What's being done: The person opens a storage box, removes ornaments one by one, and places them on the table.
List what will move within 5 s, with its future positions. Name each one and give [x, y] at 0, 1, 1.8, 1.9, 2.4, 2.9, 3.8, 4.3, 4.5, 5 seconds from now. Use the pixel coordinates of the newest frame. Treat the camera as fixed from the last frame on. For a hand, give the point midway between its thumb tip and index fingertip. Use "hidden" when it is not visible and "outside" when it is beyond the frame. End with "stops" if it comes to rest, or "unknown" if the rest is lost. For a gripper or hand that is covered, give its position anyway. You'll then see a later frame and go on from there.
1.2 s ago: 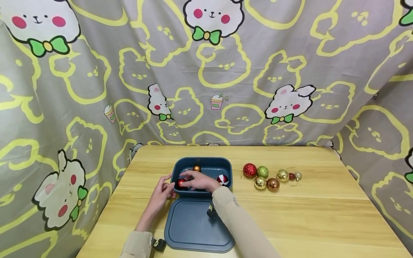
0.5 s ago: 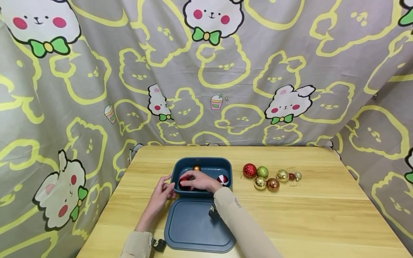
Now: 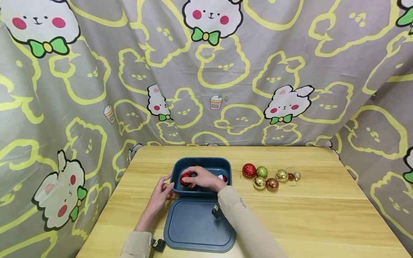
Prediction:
smooth red ball ornament: [187, 178] [202, 176] [237, 168] [242, 167] [263, 169] [277, 174] [287, 189] [285, 188] stops
right hand: [182, 179] [199, 175] [234, 166] [239, 165] [261, 166] [277, 174] [288, 188] stops

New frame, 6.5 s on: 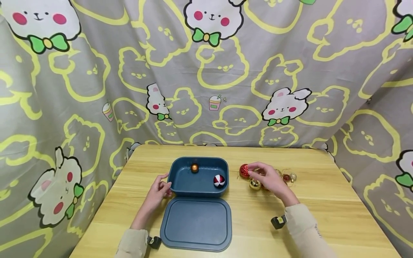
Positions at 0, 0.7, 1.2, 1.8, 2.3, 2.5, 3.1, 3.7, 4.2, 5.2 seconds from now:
small orange ball ornament: [195, 168] [195, 168] [195, 168] [192, 171] [192, 176] [191, 177] [192, 171] [194, 164] [198, 162] [219, 160]
right hand: [248, 171] [228, 175] [216, 170] [189, 168] [184, 179] [184, 179] [185, 173] [186, 166] [191, 162] [211, 161]

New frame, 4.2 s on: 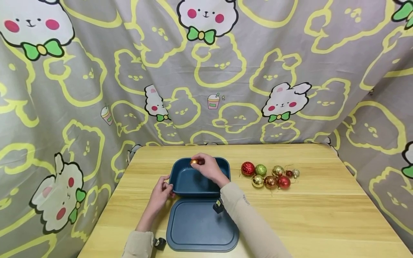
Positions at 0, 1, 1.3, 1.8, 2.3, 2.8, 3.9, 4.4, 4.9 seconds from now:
small orange ball ornament: [195, 163] [215, 161] [223, 160] [235, 161] [254, 165] [271, 166] [298, 177] [297, 181] [297, 182]
right hand: [191, 163] [212, 160] [220, 159] [233, 161] [252, 163] [270, 164] [298, 176] [297, 181] [296, 182]

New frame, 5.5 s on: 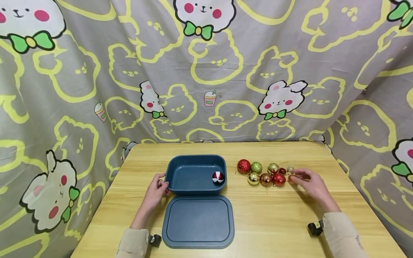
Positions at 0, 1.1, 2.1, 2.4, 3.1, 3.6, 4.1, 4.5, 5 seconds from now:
right hand: [294, 176] [272, 162] [226, 167] [221, 169] [216, 173] [214, 177] [213, 178] [213, 176] [216, 172]

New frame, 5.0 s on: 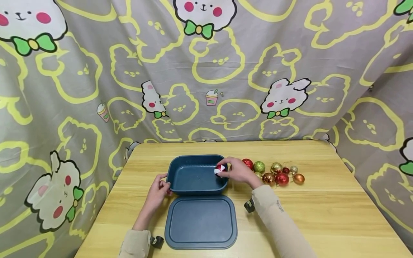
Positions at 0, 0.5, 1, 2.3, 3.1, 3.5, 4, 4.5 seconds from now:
red and white striped ball ornament: [221, 170] [221, 168] [223, 167] [245, 169] [243, 176] [242, 177] stops
right hand: [217, 171] [218, 170] [220, 168] [243, 171] [241, 177] [240, 178] stops

